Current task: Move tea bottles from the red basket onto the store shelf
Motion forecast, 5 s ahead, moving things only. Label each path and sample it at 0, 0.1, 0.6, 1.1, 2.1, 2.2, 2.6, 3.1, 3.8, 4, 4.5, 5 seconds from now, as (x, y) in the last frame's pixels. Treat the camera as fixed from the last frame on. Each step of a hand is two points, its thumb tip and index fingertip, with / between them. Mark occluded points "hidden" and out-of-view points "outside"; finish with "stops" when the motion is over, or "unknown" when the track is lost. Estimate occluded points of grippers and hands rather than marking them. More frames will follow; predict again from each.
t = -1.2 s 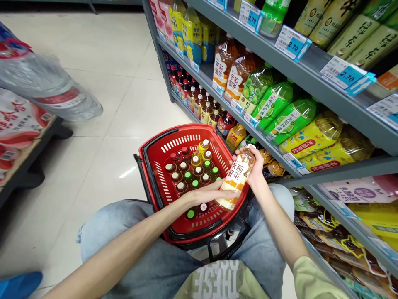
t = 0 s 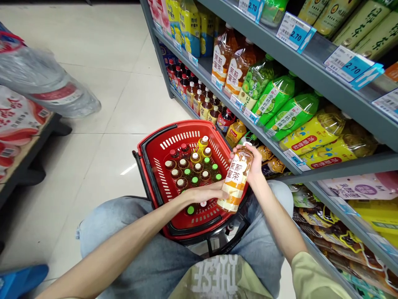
jasmine honey tea bottle with white cap: (236, 179) (236, 180) (234, 178) (233, 175) (232, 172) (232, 171) (227, 170) (292, 133) hidden outside outside outside
left hand: (230, 199)/(239, 189) (231, 205)/(241, 192) (235, 199)/(238, 194) (230, 177)/(234, 186) (233, 189)/(225, 181) (232, 187)/(225, 180) (229, 179)/(227, 169) unknown
right hand: (245, 145)/(240, 147) (245, 145)/(238, 148) (241, 147)/(235, 148) (241, 144)/(238, 146) (237, 147)/(243, 148) (235, 147)/(242, 148) (229, 146)/(237, 147) (243, 137)/(240, 140) (244, 143)/(244, 144) (242, 142)/(243, 141) (230, 144)/(232, 143) (222, 145)/(221, 146)

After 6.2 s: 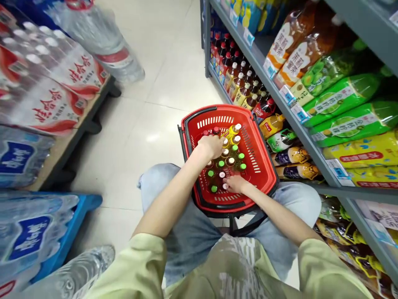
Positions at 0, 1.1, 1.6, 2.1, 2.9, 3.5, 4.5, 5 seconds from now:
jasmine honey tea bottle with white cap: (226, 188) (252, 185) (299, 164) (315, 164) (298, 166) (299, 165) (296, 169) (300, 168)
left hand: (226, 149)/(224, 141) (220, 174)/(227, 154) (258, 174)/(251, 156) (276, 176)/(269, 169) (271, 181)/(264, 168) (270, 189)/(262, 169) (261, 179)/(262, 169) (268, 187)/(264, 170)
right hand: (228, 189)/(224, 183) (246, 180)/(246, 174) (296, 143)/(289, 141) (304, 135)/(282, 138) (285, 134)/(273, 143) stops

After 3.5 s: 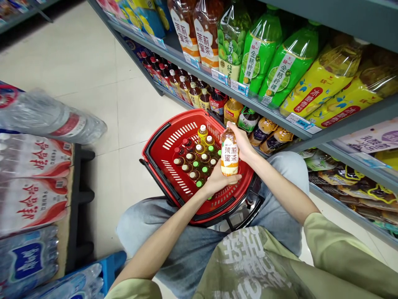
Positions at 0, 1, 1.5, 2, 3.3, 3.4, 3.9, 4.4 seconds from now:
left hand: (243, 177)/(232, 160) (232, 172)/(234, 159) (240, 177)/(234, 160) (231, 162)/(232, 156) (240, 175)/(234, 162) (237, 170)/(234, 160) (229, 161)/(232, 157) (230, 168)/(232, 159)

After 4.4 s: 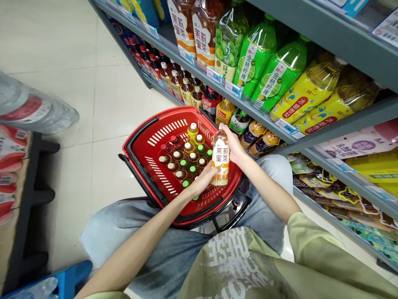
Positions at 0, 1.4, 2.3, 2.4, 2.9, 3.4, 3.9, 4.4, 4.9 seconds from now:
left hand: (220, 169)/(222, 159) (220, 174)/(223, 159) (222, 169)/(226, 157) (223, 171)/(227, 156) (223, 177)/(224, 157) (229, 176)/(218, 159) (229, 176)/(214, 158) (223, 166)/(215, 155) (227, 172)/(227, 167)
right hand: (221, 120)/(220, 133) (225, 117)/(219, 131) (221, 126)/(216, 129) (223, 127)/(219, 129) (217, 131)/(212, 132) (213, 133)/(211, 134) (210, 135)/(212, 136) (222, 126)/(218, 132) (225, 126)/(218, 129)

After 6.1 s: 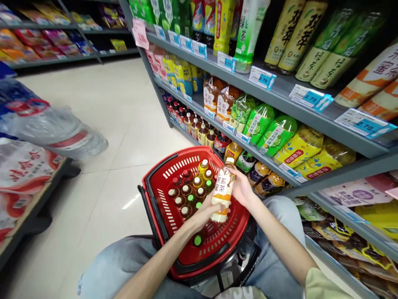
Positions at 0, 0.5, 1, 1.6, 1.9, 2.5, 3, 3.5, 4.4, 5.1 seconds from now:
jasmine honey tea bottle with white cap: (223, 192) (215, 176) (214, 162) outside outside outside outside outside hidden hidden
left hand: (226, 206)/(226, 191) (216, 181)/(209, 166) unknown
right hand: (229, 169)/(228, 167) (217, 188)/(226, 160) (221, 179)/(241, 150) (226, 173)/(230, 158) (230, 172)/(233, 160) (226, 172)/(227, 161) (222, 175)/(223, 166) (221, 176)/(222, 170) (216, 214)/(215, 207) (209, 223)/(202, 216)

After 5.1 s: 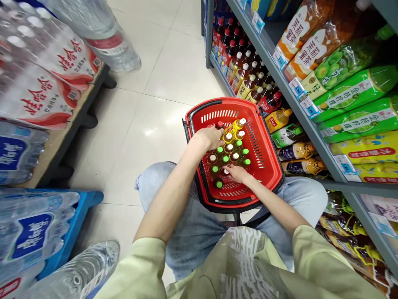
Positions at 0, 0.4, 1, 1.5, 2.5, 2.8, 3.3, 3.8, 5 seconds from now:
jasmine honey tea bottle with white cap: (226, 174) (229, 172) (269, 152) (298, 161) (292, 168) (293, 172) (286, 168) (286, 149) (289, 155)
left hand: (226, 143)/(222, 133) (226, 146)/(224, 135) (257, 168)/(257, 152) (281, 180)/(279, 165) (280, 170)/(276, 182) (286, 186)/(281, 190) (282, 199)/(275, 192) (277, 167)/(271, 158) (278, 204)/(281, 165)
right hand: (229, 175)/(224, 167) (229, 174)/(228, 168) (284, 144)/(285, 143) (332, 136)/(319, 142) (315, 137)/(303, 145) (308, 137)/(297, 145) (298, 138)/(288, 145) (304, 137)/(297, 135) (292, 138)/(281, 144)

